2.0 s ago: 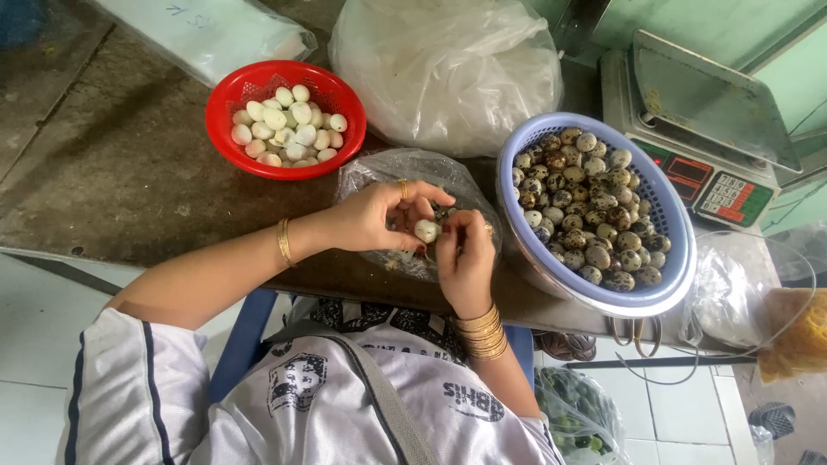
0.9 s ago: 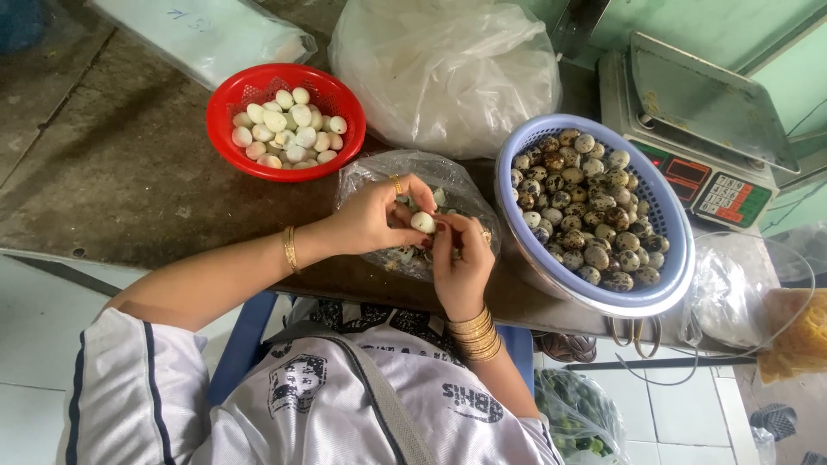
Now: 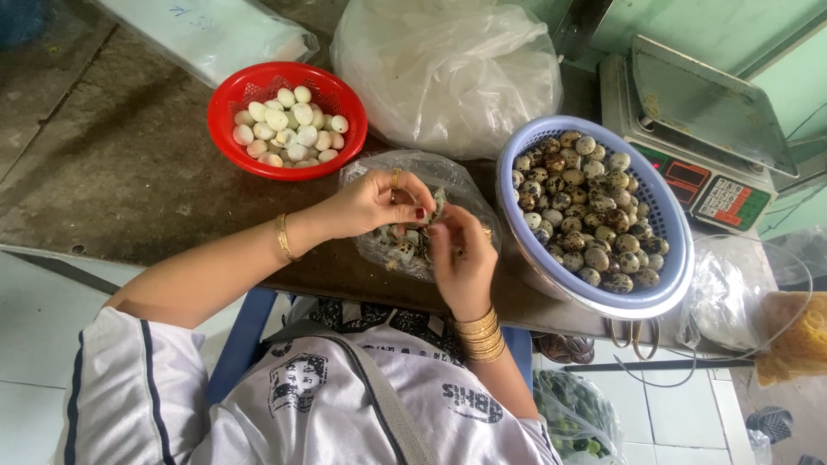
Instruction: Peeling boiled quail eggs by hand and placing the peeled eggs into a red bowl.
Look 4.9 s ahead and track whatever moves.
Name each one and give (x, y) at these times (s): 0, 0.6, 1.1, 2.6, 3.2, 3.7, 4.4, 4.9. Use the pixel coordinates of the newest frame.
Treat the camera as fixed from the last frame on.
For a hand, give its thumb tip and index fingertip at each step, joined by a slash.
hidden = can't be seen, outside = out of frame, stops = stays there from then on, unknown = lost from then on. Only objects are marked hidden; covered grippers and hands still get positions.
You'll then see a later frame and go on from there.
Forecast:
quail egg: (428, 213) (421, 213) (347, 123) (325, 105) stops
quail egg: hidden hidden hidden (294, 204) (430, 212) (431, 230) (434, 225) (434, 214)
left hand: (425, 216)/(435, 205) (417, 223)/(441, 175) (368, 144)/(372, 115) (295, 218)/(303, 198) (425, 212)/(437, 196) (428, 243)/(433, 221) (429, 236)/(437, 215) (430, 231)/(437, 199)
right hand: (437, 222)/(442, 208) (461, 222)/(451, 218) (444, 220)/(437, 211) (410, 265)/(413, 266) (457, 232)/(449, 223) (451, 233)/(440, 228) (453, 226)/(442, 214) (468, 227)/(453, 206)

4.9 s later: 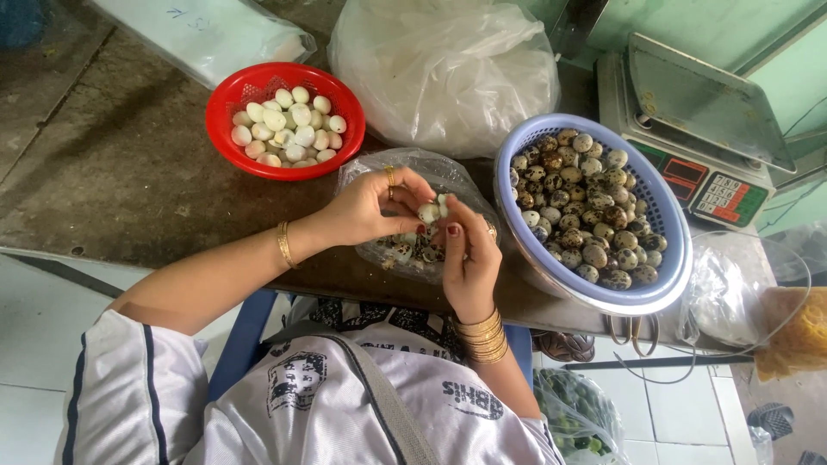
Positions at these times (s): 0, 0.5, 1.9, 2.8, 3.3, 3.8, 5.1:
left hand: (425, 230)/(432, 198) (424, 237)/(437, 202) (415, 224)/(425, 201) (425, 239)/(414, 208) (421, 235)/(433, 201) stops
right hand: (463, 225)/(448, 205) (446, 222)/(443, 214) (416, 390)/(416, 402) (437, 224)/(430, 219) (456, 218)/(445, 204) (450, 220)/(440, 214) (449, 214)/(441, 199)

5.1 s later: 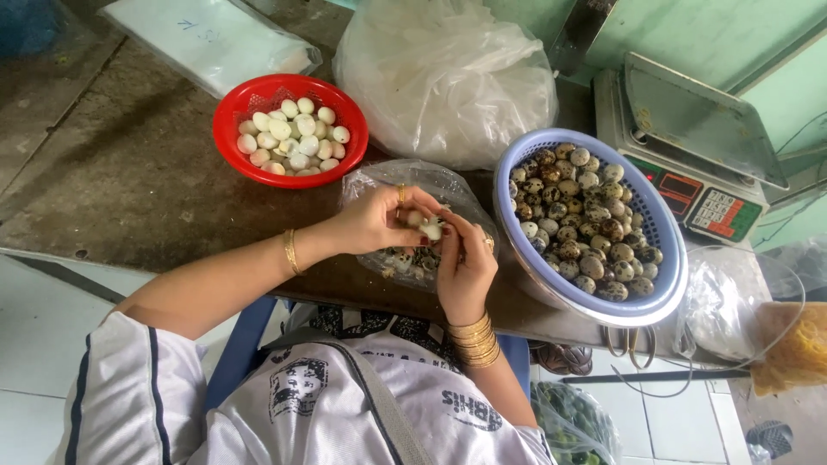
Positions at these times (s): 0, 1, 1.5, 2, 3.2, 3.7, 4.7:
quail egg: (430, 229) (434, 226) (433, 228) (444, 235) (435, 234) (477, 404) hidden
left hand: (427, 238)/(440, 212) (316, 121)/(326, 113) (324, 118)/(338, 114) (431, 301)/(455, 255) (435, 248)/(440, 222) (455, 407)/(482, 377) (589, 272)/(620, 281)
right hand: (452, 224)/(444, 210) (458, 224)/(450, 211) (458, 226)/(450, 212) (464, 231)/(457, 218) (476, 235)/(464, 222) (447, 237)/(461, 209) (453, 236)/(463, 223)

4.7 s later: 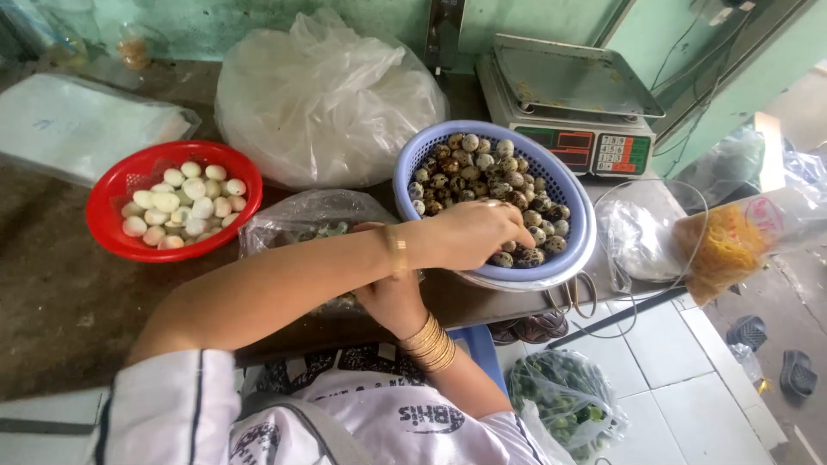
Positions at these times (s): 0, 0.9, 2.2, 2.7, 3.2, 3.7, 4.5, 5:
quail egg: hidden (266, 269) (329, 256) (322, 250) (320, 260) (318, 256) (328, 256) (315, 250)
left hand: (496, 243)/(525, 242) (260, 283)/(266, 257) (329, 269)/(328, 246) (324, 266)/(320, 239) (334, 271)/(315, 252) (327, 269)/(318, 243) (319, 271)/(327, 240) (315, 265)/(324, 244)
right hand: (357, 249)/(361, 234) (349, 254)/(339, 247) (348, 252)/(337, 246) (366, 239)/(353, 242) (341, 256)/(332, 253) (351, 250)/(343, 248) (370, 243)/(362, 242) (379, 240)/(370, 243)

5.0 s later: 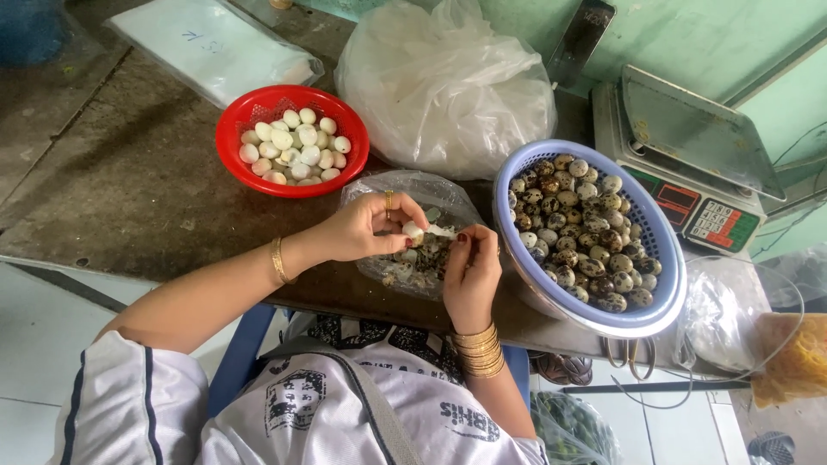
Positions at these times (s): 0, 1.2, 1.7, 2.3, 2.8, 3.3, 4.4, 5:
quail egg: (412, 230) (417, 234) (320, 130) hidden hidden hidden hidden hidden
quail egg: hidden hidden hidden hidden (436, 211) (423, 240) (423, 245) (418, 238)
left hand: (411, 245)/(426, 227) (419, 238)/(427, 228) (336, 152)/(338, 127) (559, 253)/(573, 261) (431, 221)/(429, 215) (423, 254)/(425, 236) (421, 259)/(428, 237) (420, 260)/(419, 232)
right hand: (471, 239)/(462, 239) (437, 242)/(432, 232) (436, 243)/(437, 237) (423, 259)/(429, 245) (454, 245)/(452, 226) (444, 248)/(437, 242) (444, 246)/(434, 238) (435, 246)/(430, 231)

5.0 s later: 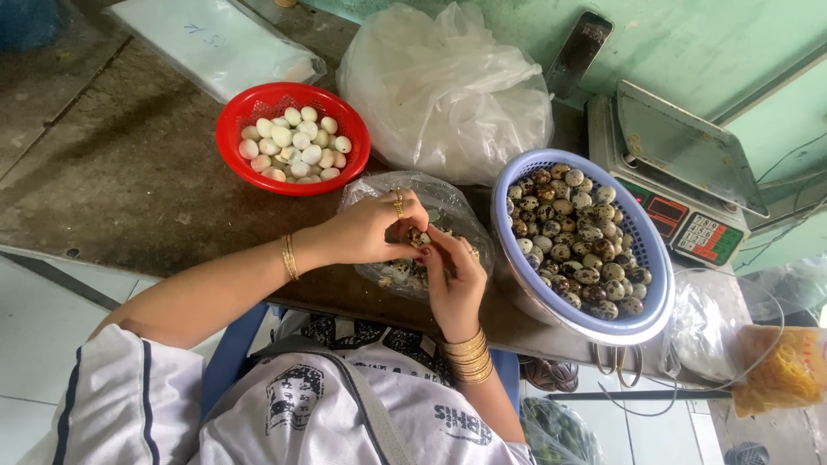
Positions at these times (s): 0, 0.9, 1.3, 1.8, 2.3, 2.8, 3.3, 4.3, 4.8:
left hand: (420, 259)/(420, 231) (422, 262)/(418, 234) (424, 255)/(434, 232) (423, 265)/(439, 220) (421, 236)/(431, 221) (424, 241)/(427, 224) (423, 248)/(436, 229) (424, 234)/(425, 223) (422, 223)/(429, 221)
right hand: (435, 246)/(431, 231) (439, 245)/(429, 236) (469, 243)/(457, 235) (440, 246)/(434, 238) (445, 242)/(442, 224) (439, 244)/(436, 228) (443, 242)/(439, 237) (428, 240)/(437, 225) (451, 240)/(441, 231)

